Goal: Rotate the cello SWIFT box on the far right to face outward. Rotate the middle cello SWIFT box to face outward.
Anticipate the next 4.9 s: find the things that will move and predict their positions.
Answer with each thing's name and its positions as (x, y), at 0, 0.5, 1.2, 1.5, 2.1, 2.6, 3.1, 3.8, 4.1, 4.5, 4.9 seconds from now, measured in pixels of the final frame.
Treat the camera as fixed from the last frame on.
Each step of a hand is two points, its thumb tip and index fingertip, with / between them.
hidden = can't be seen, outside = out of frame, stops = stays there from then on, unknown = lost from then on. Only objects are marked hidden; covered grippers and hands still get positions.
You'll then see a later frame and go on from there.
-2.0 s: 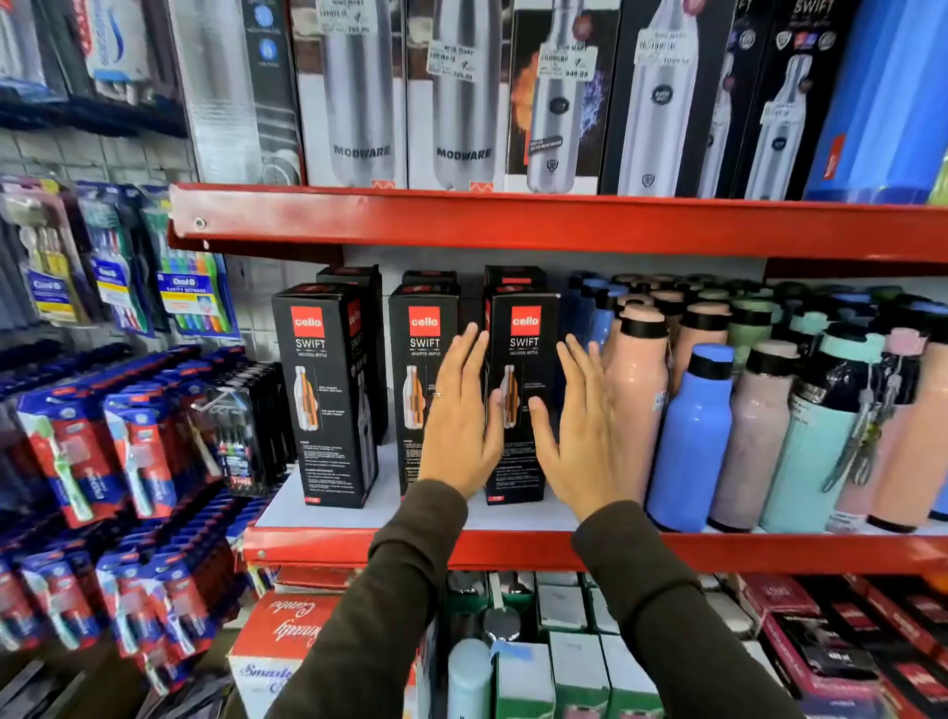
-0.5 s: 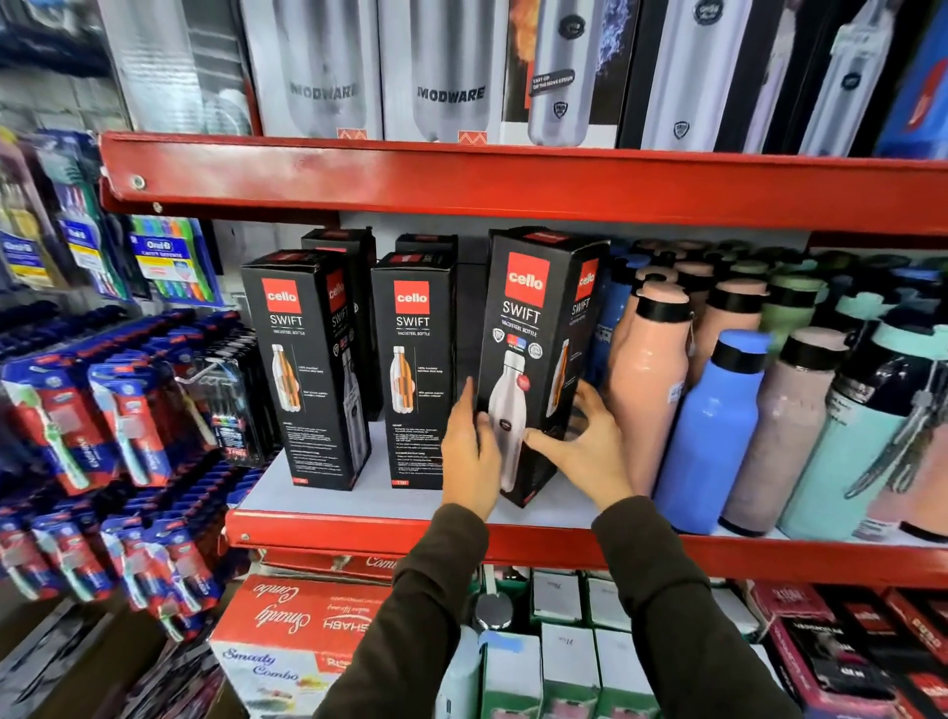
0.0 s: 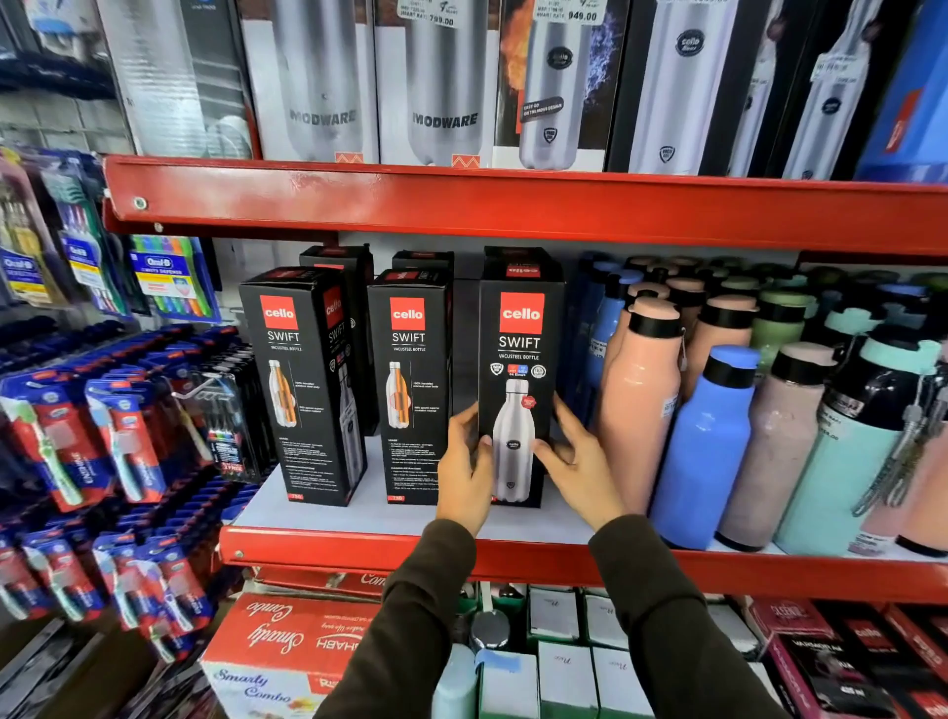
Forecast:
left hand: (485, 441)/(484, 410) (489, 442)/(483, 411) (442, 436)/(437, 404) (388, 436)/(370, 404) (350, 421)/(379, 418) (342, 426)/(362, 411) (375, 442)/(377, 415) (377, 443)/(375, 413) (373, 445)/(372, 414) (314, 452)/(320, 424) (270, 427)/(256, 394)
right hand: (535, 447)/(551, 393) (537, 449)/(545, 393) (514, 438)/(519, 424) (453, 440)/(458, 411) (400, 452)/(437, 409) (397, 448)/(441, 408) (416, 445)/(438, 390) (430, 446)/(448, 395) (435, 450)/(446, 411) (410, 456)/(408, 425) (332, 440)/(339, 407)

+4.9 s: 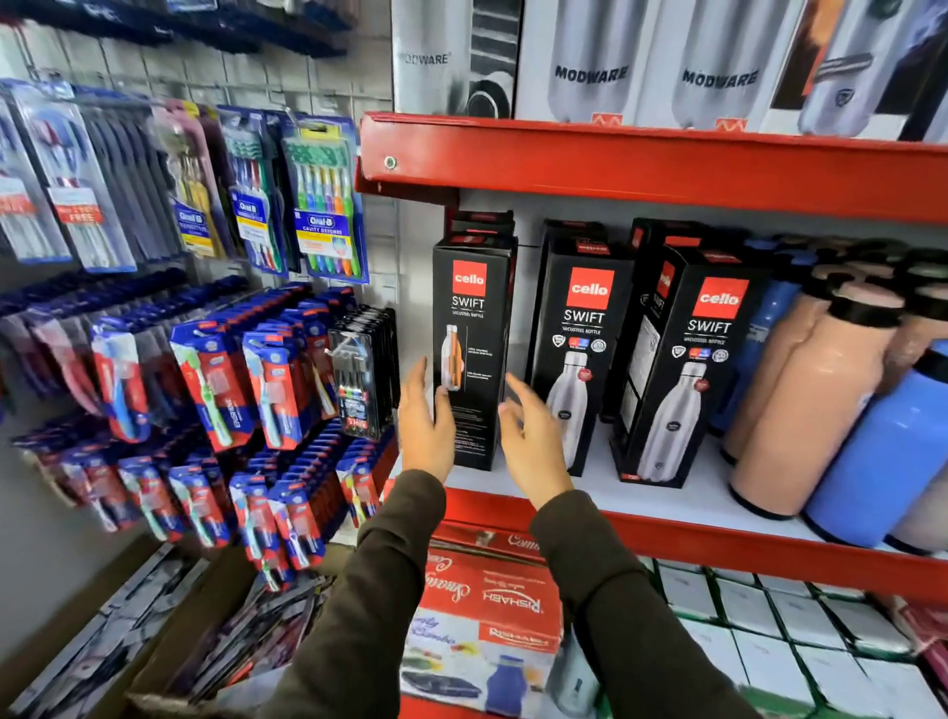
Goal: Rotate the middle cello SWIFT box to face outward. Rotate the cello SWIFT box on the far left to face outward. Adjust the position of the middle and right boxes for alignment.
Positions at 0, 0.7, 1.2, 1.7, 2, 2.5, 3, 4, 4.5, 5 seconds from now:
black cello SWIFT bottle box: (471, 353) (485, 336) (473, 337) (467, 341) (469, 347) (468, 352) (463, 365) (457, 369) stops
left hand: (442, 390)/(425, 357) (410, 365)/(439, 364) (419, 370)/(415, 343) (429, 383)/(436, 361) (436, 391)/(439, 368) (438, 384)/(437, 371) (434, 402)/(435, 386) (521, 431)/(522, 384) (539, 402)/(532, 390) (533, 422)/(529, 407)
right hand: (505, 408)/(506, 375) (452, 404)/(494, 367) (445, 402)/(495, 356) (474, 398)/(508, 343) (487, 407)/(502, 349) (484, 387)/(497, 359) (487, 407)/(496, 380) (580, 415)/(599, 385) (592, 405)/(603, 389) (596, 428)/(604, 410)

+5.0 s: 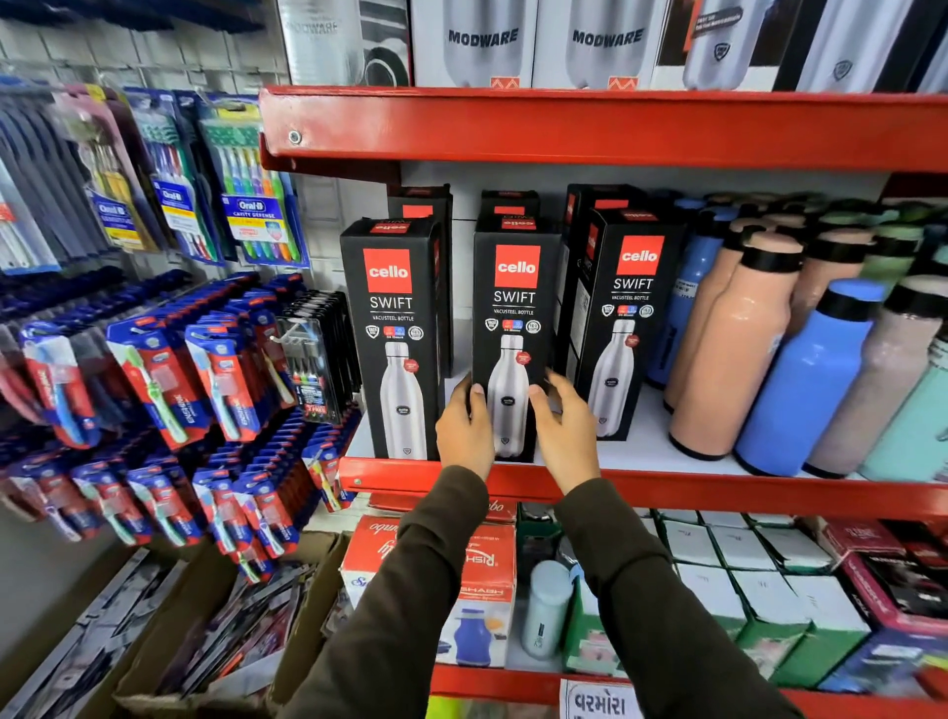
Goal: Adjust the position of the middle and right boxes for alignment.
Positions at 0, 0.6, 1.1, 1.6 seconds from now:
left hand: (474, 388)/(472, 376) (480, 404)/(469, 384) (603, 390)/(593, 351) (586, 377)/(580, 372)
right hand: (534, 389)/(543, 373) (541, 403)/(549, 382) (640, 383)/(659, 357) (640, 383)/(644, 369)

